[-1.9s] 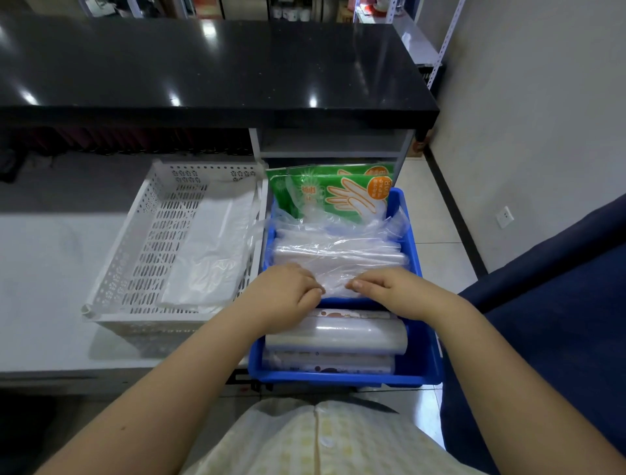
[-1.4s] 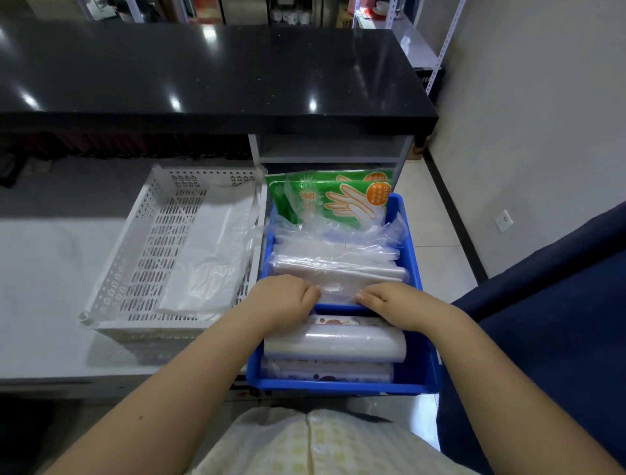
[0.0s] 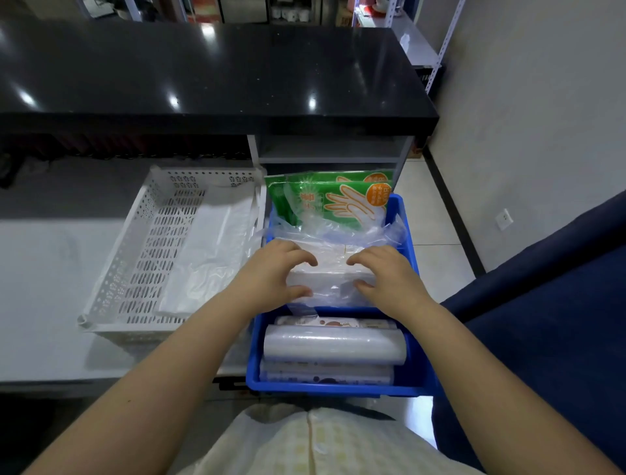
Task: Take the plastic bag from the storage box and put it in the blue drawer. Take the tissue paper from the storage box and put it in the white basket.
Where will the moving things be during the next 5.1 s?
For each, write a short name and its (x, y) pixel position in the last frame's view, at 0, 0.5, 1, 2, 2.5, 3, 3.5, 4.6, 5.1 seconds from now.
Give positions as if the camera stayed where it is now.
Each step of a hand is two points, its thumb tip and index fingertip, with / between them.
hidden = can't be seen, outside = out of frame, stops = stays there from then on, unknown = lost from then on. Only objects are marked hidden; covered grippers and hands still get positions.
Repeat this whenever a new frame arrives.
left hand: (311, 291)/(316, 263) (310, 292)/(308, 285) (300, 287)/(317, 282) outside outside outside outside outside outside
right hand: (355, 279)/(348, 260) (359, 283)/(351, 271) (352, 284)/(336, 282) outside outside outside outside outside outside

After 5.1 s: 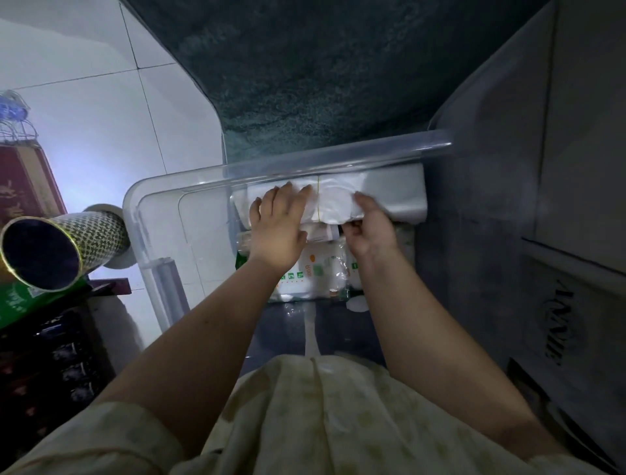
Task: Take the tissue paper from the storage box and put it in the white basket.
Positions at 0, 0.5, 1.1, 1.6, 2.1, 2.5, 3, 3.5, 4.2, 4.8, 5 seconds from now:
wide banded bundle of white bags: (331, 198) (342, 216) (319, 357) outside outside outside outside outside outside outside outside
narrow banded bundle of white bags: hidden (309, 227) (308, 294) outside outside outside outside outside outside stops
left hand: (300, 234)/(303, 192) (289, 256)/(300, 220) (259, 387)/(286, 363) outside outside outside outside outside outside outside outside
right hand: (346, 194)/(348, 196) (374, 219)/(373, 230) (353, 416)/(366, 362) outside outside outside outside outside outside outside outside

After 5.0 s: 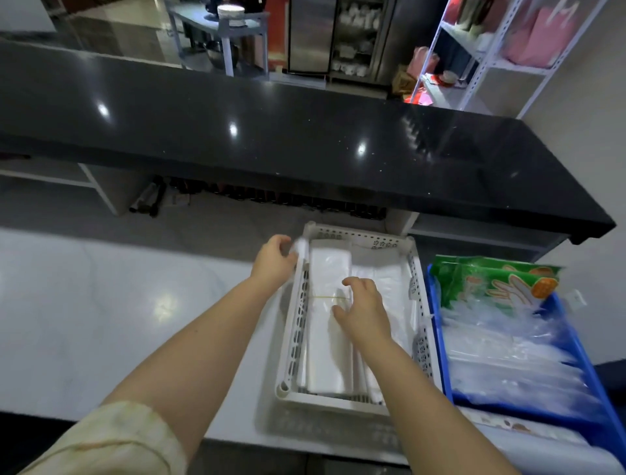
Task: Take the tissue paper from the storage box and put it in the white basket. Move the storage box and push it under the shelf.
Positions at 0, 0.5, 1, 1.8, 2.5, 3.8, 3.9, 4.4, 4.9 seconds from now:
narrow banded bundle of white bags: (303, 330) (307, 318) (303, 328) hidden hidden hidden hidden hidden hidden
left hand: (294, 252)/(289, 240) (300, 238)/(298, 227) (297, 276)/(309, 265) outside outside outside outside outside unknown
right hand: (337, 305)/(343, 283) (340, 298)/(341, 284) (335, 303)/(341, 289) outside outside outside outside outside unknown

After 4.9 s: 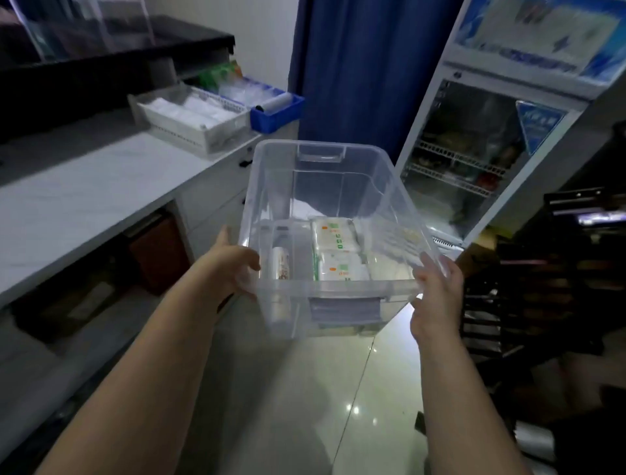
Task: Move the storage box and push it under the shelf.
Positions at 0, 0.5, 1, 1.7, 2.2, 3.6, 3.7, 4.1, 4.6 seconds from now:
clear plastic storage box: (333, 240) (382, 142) (365, 74) (323, 41) (281, 36) (155, 17) (142, 17) (75, 6) outside
left hand: (258, 267)/(243, 230) (343, 143)/(325, 120) (336, 71)/(323, 51) (308, 48)/(299, 36) (276, 38)/(262, 32) (149, 13)/(144, 12) (136, 13)/(131, 12) (78, 8)/(68, 1) outside
right hand: (420, 263)/(437, 253) (452, 148)/(468, 134) (409, 87)/(423, 82) (359, 38)/(364, 30) (312, 39)/(315, 27) (181, 17)/(179, 9) (169, 16)/(166, 8) (104, 4)/outside (27, 1)/outside

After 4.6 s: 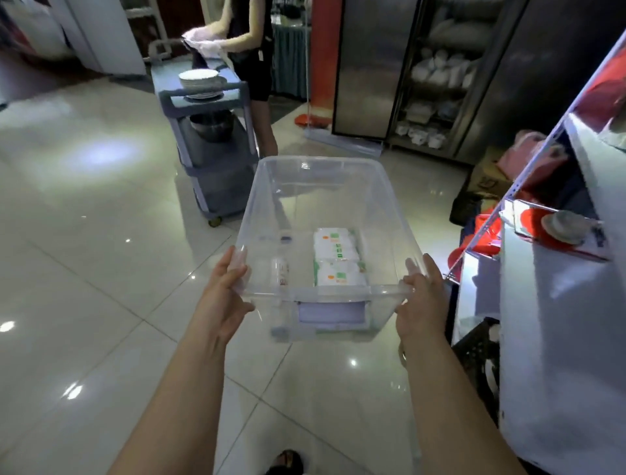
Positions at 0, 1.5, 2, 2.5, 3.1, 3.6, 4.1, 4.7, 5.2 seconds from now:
clear plastic storage box: (325, 247) (425, 211) (451, 237) (449, 232) (460, 253) (474, 260) (485, 264) stops
left hand: (248, 266)/(238, 246) (403, 168)/(415, 169) (432, 192)/(443, 197) (436, 189)/(450, 195) (445, 208)/(453, 210) (458, 214)/(463, 216) (464, 217)/(462, 220) (470, 265)/(478, 271) (479, 326)/(497, 324)
right hand: (411, 268)/(423, 255) (419, 207)/(430, 215) (439, 235)/(453, 239) (436, 225)/(445, 229) (436, 244)/(449, 254) (450, 249)/(453, 257) (453, 247)/(454, 255) (443, 287)/(446, 292) (448, 314)/(452, 316)

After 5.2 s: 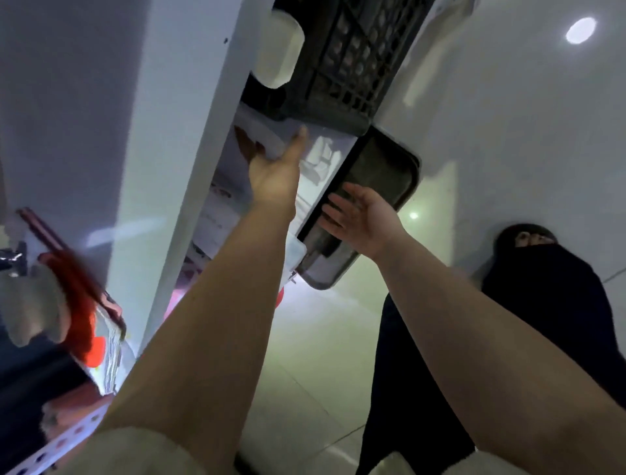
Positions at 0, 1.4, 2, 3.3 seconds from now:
clear plastic storage box: (230, 255) (230, 255) (230, 255) (258, 278)
clear plastic lid: (269, 166) (267, 214) (279, 250) (194, 337)
left hand: (303, 132)/(260, 140) (254, 285)/(227, 250) (271, 391)/(244, 333) (199, 378)/(183, 362)
right hand: (348, 192)/(338, 189) (342, 213)/(341, 205) (405, 241)/(416, 202) (237, 310)/(223, 287)

